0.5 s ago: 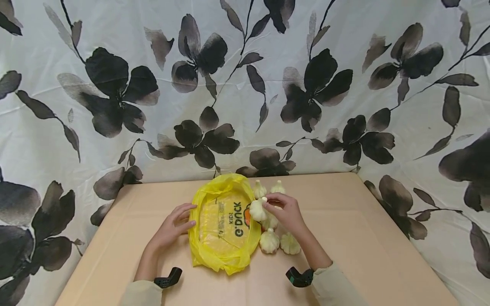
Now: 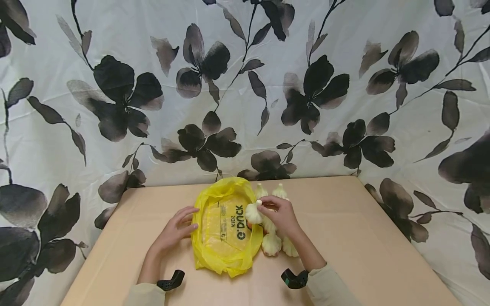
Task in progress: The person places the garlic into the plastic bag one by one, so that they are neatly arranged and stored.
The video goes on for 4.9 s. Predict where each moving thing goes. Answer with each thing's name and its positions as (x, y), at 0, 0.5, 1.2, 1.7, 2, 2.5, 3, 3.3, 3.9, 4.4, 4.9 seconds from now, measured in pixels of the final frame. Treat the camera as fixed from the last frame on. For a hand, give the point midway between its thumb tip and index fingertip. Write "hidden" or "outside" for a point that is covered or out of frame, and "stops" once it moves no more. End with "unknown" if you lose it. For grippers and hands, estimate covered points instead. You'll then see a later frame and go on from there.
white garlic bulb: (253, 213) (248, 213) (239, 216) (235, 217) (232, 219) (228, 219) (224, 221) (222, 223) (216, 229) (215, 232) (215, 235)
right hand: (256, 206) (250, 205) (241, 207) (237, 209) (234, 211) (229, 210) (226, 211) (222, 214) (216, 220) (213, 224) (213, 228)

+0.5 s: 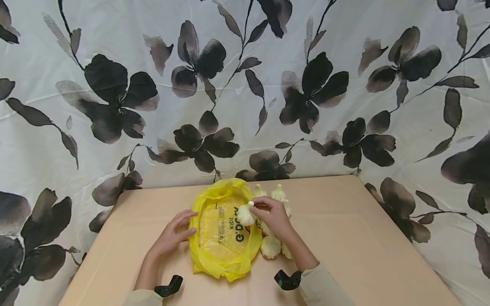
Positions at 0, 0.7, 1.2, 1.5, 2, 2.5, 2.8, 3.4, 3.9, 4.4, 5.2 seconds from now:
white garlic bulb: (246, 215) (237, 218) (233, 219) (230, 221) (226, 222) (222, 223) (219, 225) (214, 231) (213, 235) stops
right hand: (248, 207) (239, 209) (234, 211) (232, 213) (227, 212) (223, 214) (220, 217) (213, 223) (210, 227) (210, 230) (219, 223)

